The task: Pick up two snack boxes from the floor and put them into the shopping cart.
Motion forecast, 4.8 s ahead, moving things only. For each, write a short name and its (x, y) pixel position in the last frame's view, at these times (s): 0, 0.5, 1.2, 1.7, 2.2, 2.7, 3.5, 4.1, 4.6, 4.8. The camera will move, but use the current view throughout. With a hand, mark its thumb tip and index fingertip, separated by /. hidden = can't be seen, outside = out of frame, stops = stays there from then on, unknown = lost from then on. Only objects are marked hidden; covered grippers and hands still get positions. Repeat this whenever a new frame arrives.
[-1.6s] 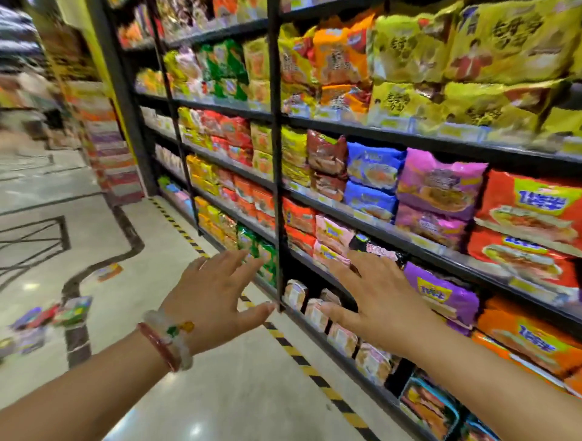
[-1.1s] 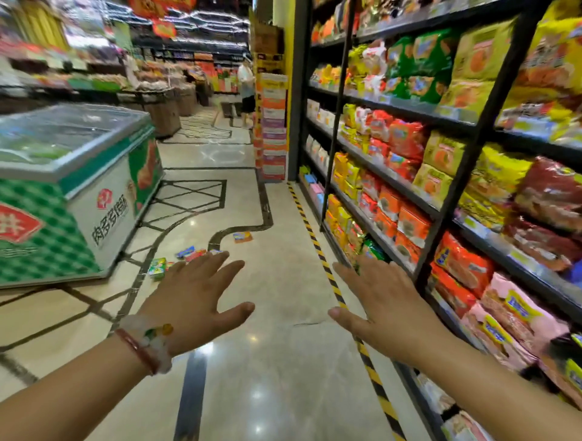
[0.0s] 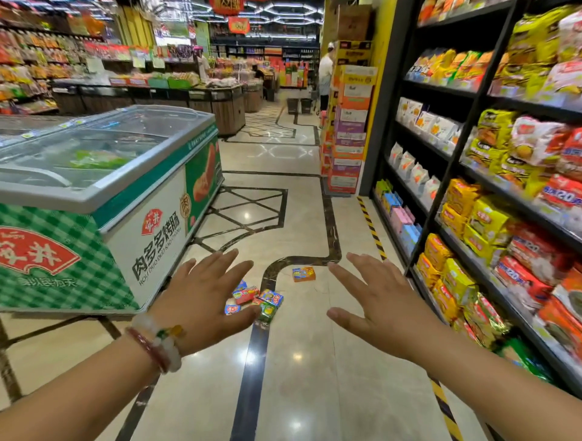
red and green snack box: (265, 310) (265, 310) (265, 310) (265, 310) (265, 310) (261, 308) (256, 233) (253, 164) (254, 165) (266, 172)
blue chocolate mushroom snack box: (270, 297) (270, 297) (270, 297) (270, 297) (270, 298) (273, 299) (278, 238) (285, 173) (290, 177) (300, 188)
left hand: (258, 301)/(256, 245) (251, 208)/(248, 191) (250, 199)/(245, 195) (257, 266)/(251, 264) (252, 297)/(249, 300) (262, 299)/(258, 308) (257, 230)/(256, 232) (253, 163)/(256, 165) (256, 160)/(260, 167) (269, 166)/(275, 173)
right hand: (339, 303)/(324, 249) (294, 207)/(291, 194) (277, 200)/(278, 193) (268, 258)/(271, 256) (267, 295)/(269, 289) (267, 297)/(270, 295) (278, 232)/(278, 231) (285, 167)/(285, 169) (289, 170)/(291, 175) (300, 179)/(303, 184)

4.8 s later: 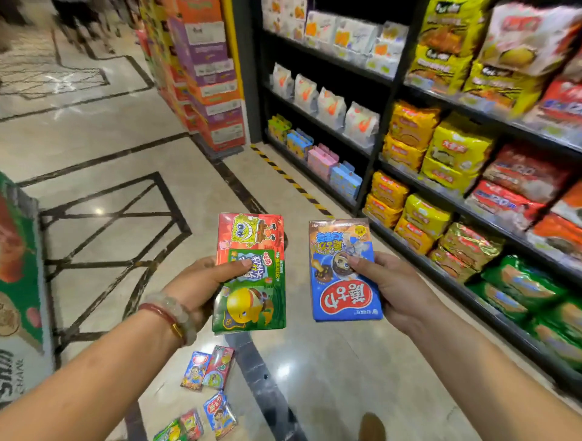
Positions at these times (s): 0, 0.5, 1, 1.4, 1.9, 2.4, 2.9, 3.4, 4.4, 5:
red and green snack box: (250, 273) outside outside hidden hidden hidden hidden hidden hidden hidden
blue chocolate mushroom snack box: (345, 270) outside hidden hidden hidden hidden hidden hidden hidden hidden
left hand: (262, 265)/(269, 261) outside unknown
right hand: (353, 261)/(350, 260) outside unknown

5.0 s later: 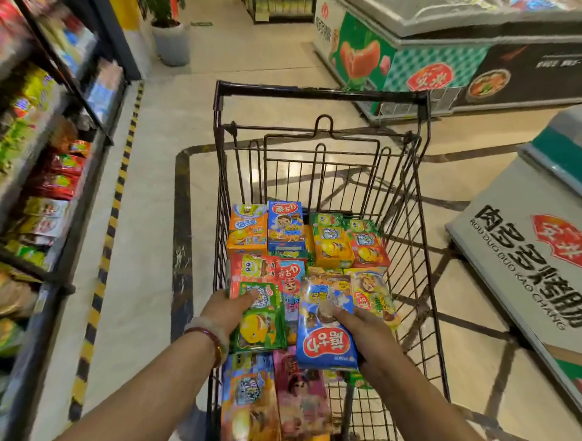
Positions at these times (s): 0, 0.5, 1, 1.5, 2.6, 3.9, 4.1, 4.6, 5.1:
red and green snack box: (257, 302) (257, 296) (245, 285) (245, 281) (245, 281) hidden hidden hidden hidden
blue chocolate mushroom snack box: (326, 323) (309, 297) (307, 295) (287, 288) (279, 326) hidden hidden hidden hidden
left hand: (258, 284)/(247, 291) (251, 290)/(234, 265) (268, 304)/(253, 295) (267, 288)/(255, 287) (163, 313)/(189, 202) unknown
right hand: (329, 306)/(329, 305) (314, 280)/(315, 280) (311, 280)/(311, 279) (296, 271)/(306, 257) (220, 287)/(222, 209) unknown

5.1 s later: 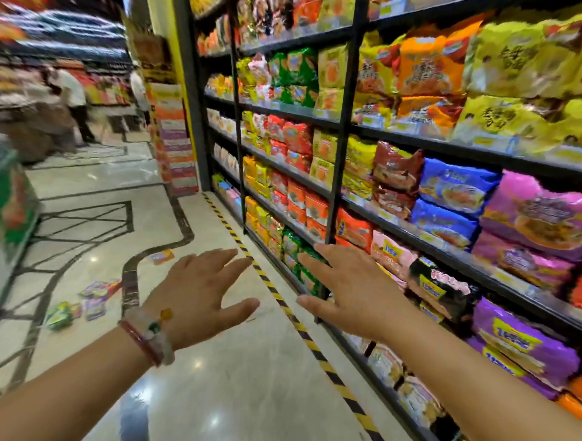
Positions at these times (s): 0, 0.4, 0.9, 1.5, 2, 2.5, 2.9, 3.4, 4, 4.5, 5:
green SpongeBob snack box: (60, 316) (60, 316) (60, 316) (60, 316) (60, 316) (60, 316) (60, 316) (60, 316) (54, 317) (53, 301) (21, 235)
blue chocolate mushroom snack box: (95, 308) (95, 308) (95, 308) (95, 308) (95, 308) (95, 308) (95, 308) (95, 308) (91, 310) (85, 299) (53, 230)
left hand: (254, 299)/(253, 249) (206, 266)/(194, 249) (71, 231)/(64, 230) (14, 199)/(15, 194) (13, 188)/(3, 188) outside outside (30, 263)/(27, 264) (55, 316)/(39, 322) (55, 296)/(53, 302) (22, 235)/(22, 234)
right hand: (292, 294)/(293, 246) (239, 261)/(233, 227) (125, 216)/(126, 199) (64, 193)/(66, 183) (39, 177)/(36, 170) (9, 187)/(18, 185) (19, 197)/(28, 196) (54, 258)/(66, 261) (83, 310)/(95, 307) (83, 295)/(88, 293) (51, 226)/(54, 226)

